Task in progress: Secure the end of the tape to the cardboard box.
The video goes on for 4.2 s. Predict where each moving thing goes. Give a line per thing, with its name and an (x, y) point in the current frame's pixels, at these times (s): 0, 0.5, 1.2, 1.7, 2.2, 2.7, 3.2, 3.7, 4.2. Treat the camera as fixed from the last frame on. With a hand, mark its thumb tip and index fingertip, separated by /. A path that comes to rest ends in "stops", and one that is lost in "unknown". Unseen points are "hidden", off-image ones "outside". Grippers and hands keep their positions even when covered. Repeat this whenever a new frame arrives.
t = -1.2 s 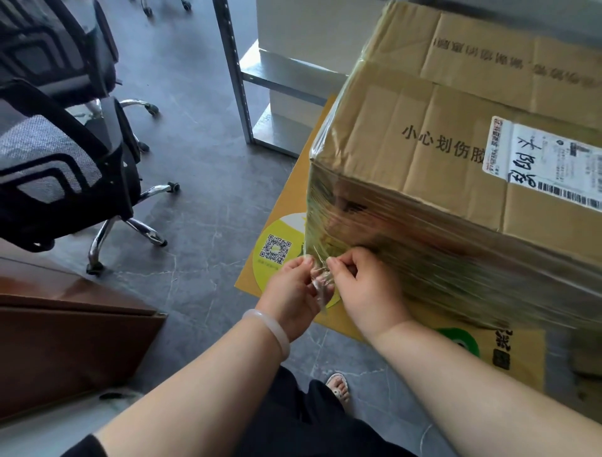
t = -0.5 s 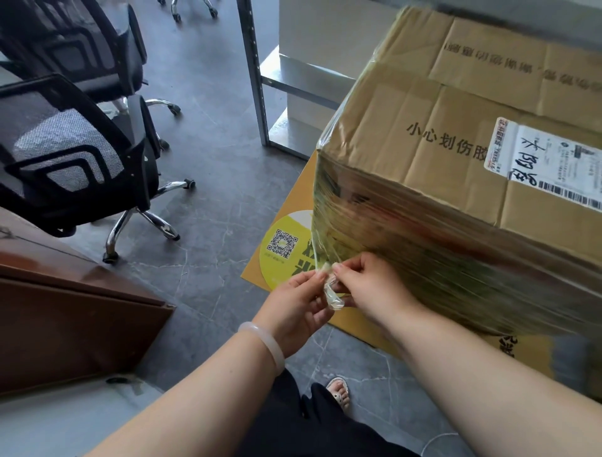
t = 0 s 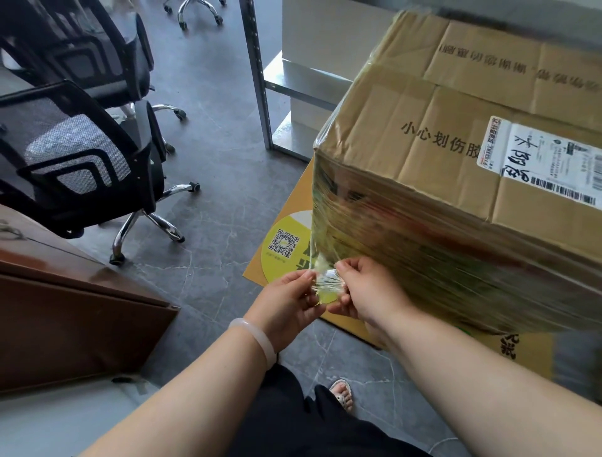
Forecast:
clear plastic tape end: (327, 284) (341, 291) (377, 302) (402, 272) (397, 279) (376, 274) (397, 271) (404, 266) (394, 269)
left hand: (315, 273)/(320, 275) (337, 291)/(340, 285) (369, 298)/(367, 297) (395, 270)/(401, 283) (395, 273)/(399, 289) (379, 279)/(380, 289) (390, 271)/(385, 293) (389, 261)/(396, 263) (392, 258)/(406, 256)
right hand: (335, 261)/(334, 268) (344, 275)/(354, 279) (388, 285)/(383, 284) (417, 278)/(413, 274) (422, 290)/(408, 277) (387, 270)/(382, 270) (414, 267)/(408, 266) (419, 295)/(415, 276) (387, 281)/(374, 273)

